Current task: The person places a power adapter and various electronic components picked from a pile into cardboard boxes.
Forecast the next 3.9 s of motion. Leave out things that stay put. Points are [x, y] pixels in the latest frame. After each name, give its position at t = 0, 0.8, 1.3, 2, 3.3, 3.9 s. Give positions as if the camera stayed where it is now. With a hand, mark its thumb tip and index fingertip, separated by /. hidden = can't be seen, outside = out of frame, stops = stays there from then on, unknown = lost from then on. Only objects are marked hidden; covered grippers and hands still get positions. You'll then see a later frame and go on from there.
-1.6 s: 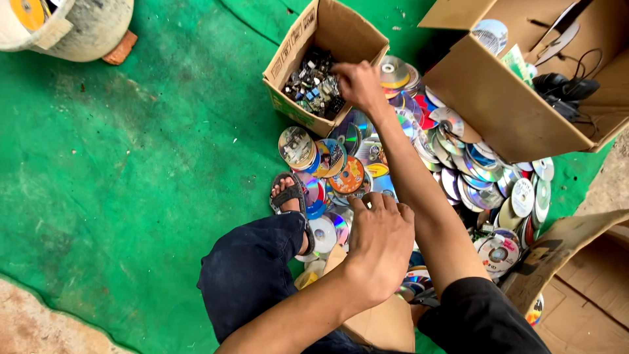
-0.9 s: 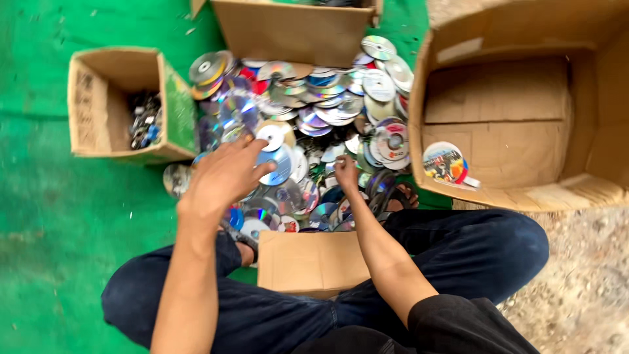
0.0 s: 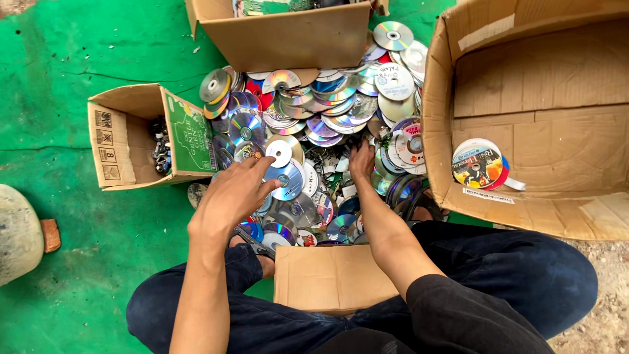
small green circuit board with metal connectors: hidden [307, 176] [307, 171] [296, 178] [293, 172] [279, 169]
left hand: [277, 180]/[275, 160] [290, 188]/[296, 157] [281, 186]/[291, 166] [274, 189]/[277, 172] [284, 190]/[271, 164] [263, 189]/[259, 162]
right hand: [354, 147]/[360, 146] [323, 165]/[318, 154] [330, 164]/[320, 147] [321, 176]/[311, 156] [315, 173]/[312, 153] [300, 167]/[299, 147]

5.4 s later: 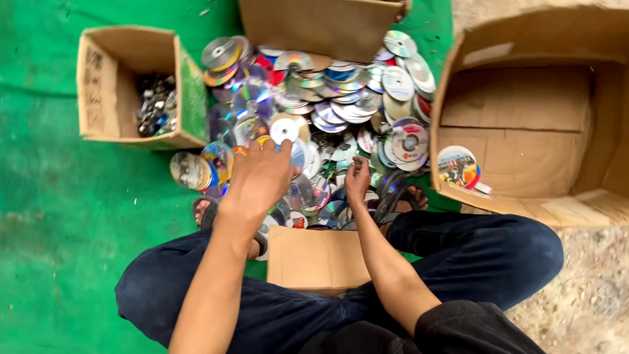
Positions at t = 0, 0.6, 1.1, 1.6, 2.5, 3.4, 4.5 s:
small rounded circuit board: hidden hidden hidden [335, 113] [374, 134] [360, 127] [155, 103]
left hand: [296, 172]/[285, 148] [320, 150]/[316, 134] [317, 150]/[313, 133] [331, 117]/[323, 100] [365, 136]/[367, 114] [354, 148]/[345, 116] [244, 151]/[243, 133]
right hand: [352, 165]/[354, 159] [344, 151]/[352, 139] [340, 148]/[348, 143] [335, 120]/[340, 105] [397, 133]/[389, 115] [375, 136]/[379, 106] [153, 102]/[155, 97]

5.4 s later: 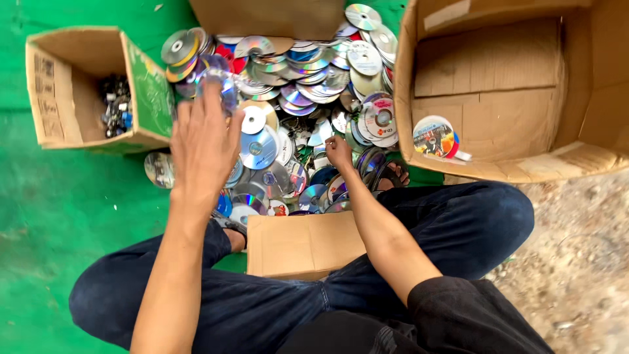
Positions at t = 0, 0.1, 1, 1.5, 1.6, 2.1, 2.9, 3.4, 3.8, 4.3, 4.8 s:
small black electronic component: hidden hidden hidden hidden hidden [340, 126] [305, 119] [308, 106] [311, 114] [282, 117] [116, 96]
left hand: [240, 114]/[220, 88] [251, 136]/[236, 117] [259, 138]/[252, 118] [262, 139]/[255, 119] [261, 139]/[255, 119] [261, 145]/[253, 124] [290, 121]/[294, 106] [293, 123]/[291, 105] [291, 122]/[288, 107] [246, 116]/[254, 109] [197, 116]/[190, 108]
right hand: [326, 146]/[325, 143] [323, 146]/[323, 143] [326, 94]/[327, 101] [323, 114]/[328, 111] [319, 119]/[325, 118] [337, 128]/[337, 125] [315, 107]/[308, 101] [332, 107]/[325, 97] [337, 117]/[330, 108] [296, 121]/[294, 95] [107, 88]/[120, 84]

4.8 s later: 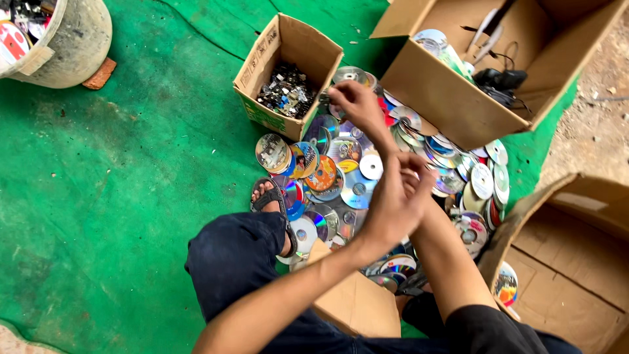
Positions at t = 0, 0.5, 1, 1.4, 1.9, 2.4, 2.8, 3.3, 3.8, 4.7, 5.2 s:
small dark green circuit board: hidden hidden hidden hidden hidden [429, 205] [476, 202] [493, 221] [499, 229] [496, 223] [513, 224]
left hand: [433, 176]/[419, 162] [430, 160]/[423, 157] [439, 145]/[430, 134] [442, 136]/[434, 126] [449, 137]/[440, 127] [464, 143]/[453, 132] [471, 185]/[464, 171] [494, 219]/[487, 204] [495, 225]/[484, 215] [493, 219]/[482, 210] [506, 219]/[504, 205]
right hand: [329, 90]/[332, 90] [350, 110]/[350, 105] [408, 214]/[409, 209] [412, 195]/[416, 194] [415, 195]/[415, 195] [428, 205]/[428, 206] [484, 212]/[485, 191] [502, 234]/[501, 212] [536, 224]/[508, 218] [533, 218]/[506, 215] [538, 228]/[528, 216]

